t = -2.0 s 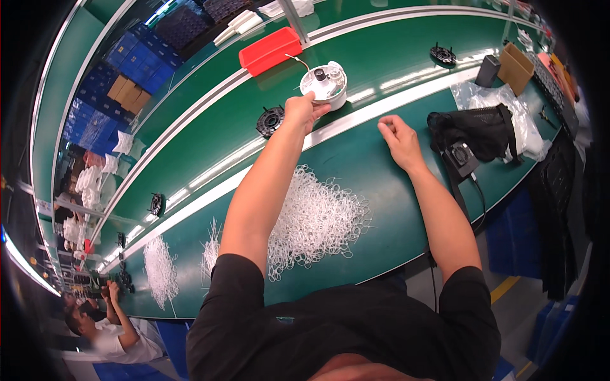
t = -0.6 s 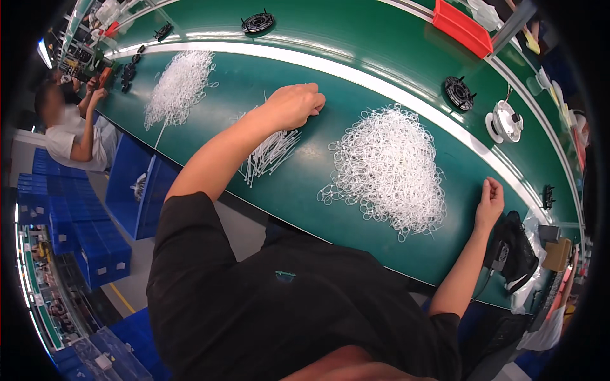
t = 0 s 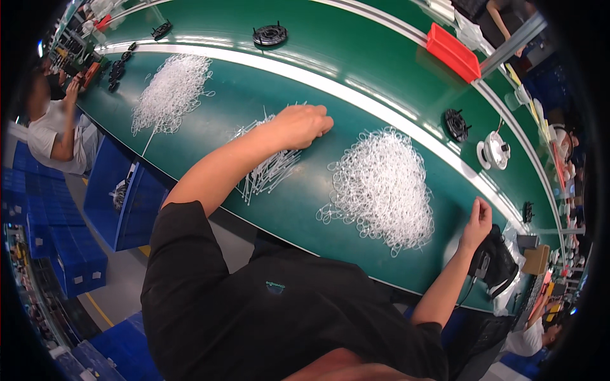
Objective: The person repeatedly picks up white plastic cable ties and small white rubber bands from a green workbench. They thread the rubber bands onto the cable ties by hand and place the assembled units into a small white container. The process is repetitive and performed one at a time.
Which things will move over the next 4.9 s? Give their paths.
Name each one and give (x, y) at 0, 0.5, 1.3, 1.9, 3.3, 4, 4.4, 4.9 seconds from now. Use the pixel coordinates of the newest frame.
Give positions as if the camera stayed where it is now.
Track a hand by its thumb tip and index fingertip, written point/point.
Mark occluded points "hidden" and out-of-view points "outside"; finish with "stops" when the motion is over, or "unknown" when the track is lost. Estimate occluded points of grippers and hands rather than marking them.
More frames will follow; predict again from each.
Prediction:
white cable tie: hidden hidden hidden hidden hidden (305, 120) (364, 172) (371, 177)
left hand: (319, 131)/(319, 130) (376, 150)/(378, 148) (369, 167)/(369, 163) (367, 168)/(368, 163) (290, 151)/(287, 145) (304, 126)/(302, 124) (361, 157)/(361, 155) (364, 176)/(364, 171)
right hand: (477, 202)/(477, 200) (381, 181)/(393, 161) (380, 176)/(385, 171) (378, 178)/(382, 172) (389, 178)/(395, 175) (385, 180)/(391, 175) (366, 189)/(373, 180) (379, 183)/(383, 178)

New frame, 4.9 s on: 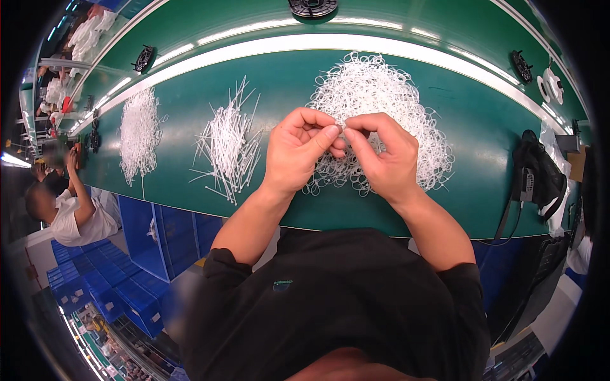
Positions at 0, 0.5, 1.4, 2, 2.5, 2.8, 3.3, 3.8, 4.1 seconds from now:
white cable tie: hidden hidden hidden hidden (255, 103) (311, 112) (346, 126) (338, 123) (338, 125)
left hand: (333, 128)/(333, 122) (328, 125)/(328, 118) (338, 133)/(339, 125) (257, 132)/(252, 131) (255, 109)/(251, 108) (294, 107)/(298, 106) (338, 129)/(339, 122) (324, 120)/(327, 115) (326, 122)/(329, 116)
right hand: (352, 130)/(353, 123) (350, 133)/(348, 129) (349, 131)/(357, 125) (361, 123)/(363, 118) (355, 128)/(358, 121) (339, 145)/(343, 126) (355, 127)/(363, 111) (351, 132)/(350, 127) (351, 132)/(350, 128)

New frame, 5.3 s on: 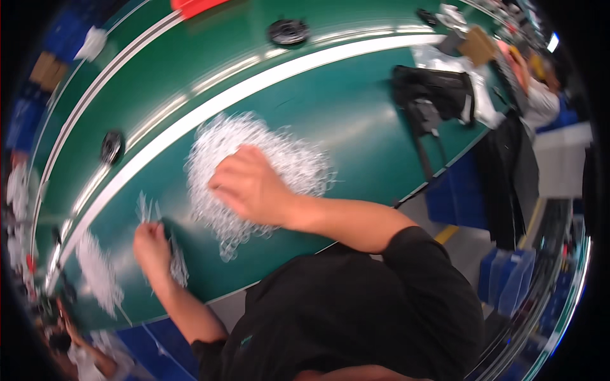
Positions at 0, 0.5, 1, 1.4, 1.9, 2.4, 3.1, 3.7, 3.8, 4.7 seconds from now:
white cable tie: hidden (142, 215) (197, 207) (195, 202) (201, 191) (200, 193) (241, 111) (353, 63) (343, 74) (220, 128)
left hand: (158, 226)/(156, 228) (138, 218)/(140, 222) (186, 207)/(187, 206) (181, 201)/(179, 197) (202, 197)/(200, 193) (195, 195)/(195, 191) (231, 88)/(229, 88) (350, 57)/(344, 57) (341, 64)/(334, 64) (217, 133)/(216, 130)
right hand: (220, 192)/(218, 188) (215, 198)/(213, 192) (210, 217)/(205, 205) (211, 208)/(207, 197) (212, 195)/(210, 186) (212, 199)/(210, 195) (250, 136)/(254, 126) (344, 144)/(345, 141) (346, 147)/(348, 144) (383, 126)/(383, 121)

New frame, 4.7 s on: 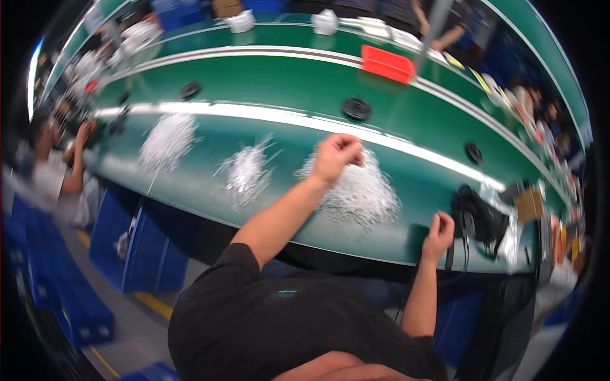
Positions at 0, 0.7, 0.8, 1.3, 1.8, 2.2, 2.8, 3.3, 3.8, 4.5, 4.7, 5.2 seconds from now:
white cable tie: (361, 143) (362, 164) (366, 164) (350, 160) (353, 164) (353, 166) (356, 169) hidden hidden hidden hidden hidden
white cable tie: hidden hidden hidden hidden hidden hidden hidden hidden (272, 135) (344, 169) (349, 170) (353, 168)
left hand: (358, 144)/(358, 142) (357, 162)/(358, 160) (361, 164)/(362, 163) (347, 161)/(347, 161) (345, 163)/(345, 160) (348, 167)/(348, 164) (350, 169)/(350, 165) (259, 158)/(254, 157) (269, 136)/(266, 137) (337, 162)/(335, 159) (345, 167)/(342, 165) (347, 166)/(346, 163)
right hand: (436, 216)/(438, 213) (366, 172)/(368, 166) (369, 170)/(373, 162) (357, 164)/(358, 160) (359, 170)/(361, 167) (358, 170)/(359, 167) (359, 169)/(360, 165) (357, 169)/(361, 157) (355, 171)/(359, 161) (349, 177)/(353, 174) (356, 175)/(360, 169) (358, 171)/(359, 168)

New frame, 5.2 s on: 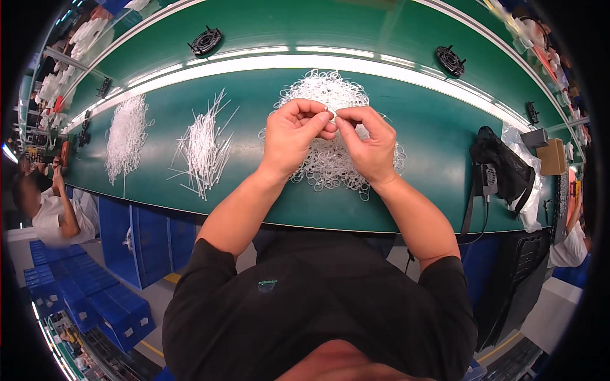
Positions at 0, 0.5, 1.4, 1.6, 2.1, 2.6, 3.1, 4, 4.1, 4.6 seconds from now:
white cable tie: hidden hidden hidden hidden (248, 104) (334, 111) (328, 119) (334, 120) (334, 119) (328, 116)
left hand: (325, 114)/(324, 108) (324, 115)/(323, 108) (248, 110)/(243, 109) (219, 129)/(214, 129) (236, 118)/(233, 116) (321, 107)/(320, 107) (323, 115)/(326, 116) (331, 123)/(332, 119) (329, 122)/(330, 118) (322, 116)/(320, 111)
right hand: (342, 119)/(341, 115) (339, 122)/(339, 117) (337, 121)/(339, 114) (336, 122)/(338, 115) (331, 125)/(334, 115) (346, 117)/(350, 113) (331, 132)/(333, 126) (338, 120)/(355, 98) (338, 119)/(346, 108) (334, 121)/(335, 117)

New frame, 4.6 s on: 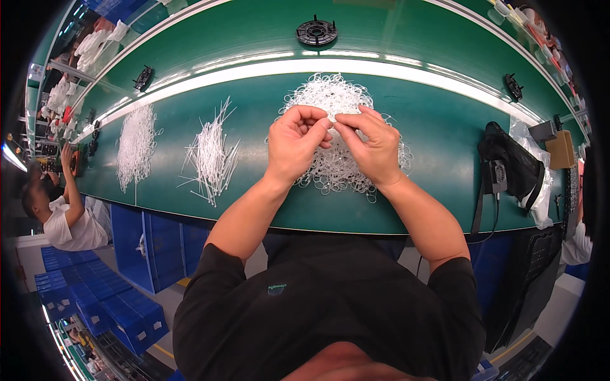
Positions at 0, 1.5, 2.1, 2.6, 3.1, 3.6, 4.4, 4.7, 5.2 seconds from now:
white cable tie: hidden hidden (289, 99) (319, 125) (333, 122) (330, 123) (330, 126) (333, 122) hidden
left hand: (326, 120)/(324, 115) (227, 131)/(224, 133) (275, 97)/(278, 93) (314, 119)/(313, 115) (326, 124)/(327, 119) (324, 124)/(325, 117) (327, 128)/(330, 123) (320, 124)/(318, 121) (230, 149)/(225, 149)
right hand: (338, 125)/(339, 120) (339, 125)/(339, 122) (332, 133)/(336, 115) (332, 135)/(336, 132) (340, 124)/(345, 113) stops

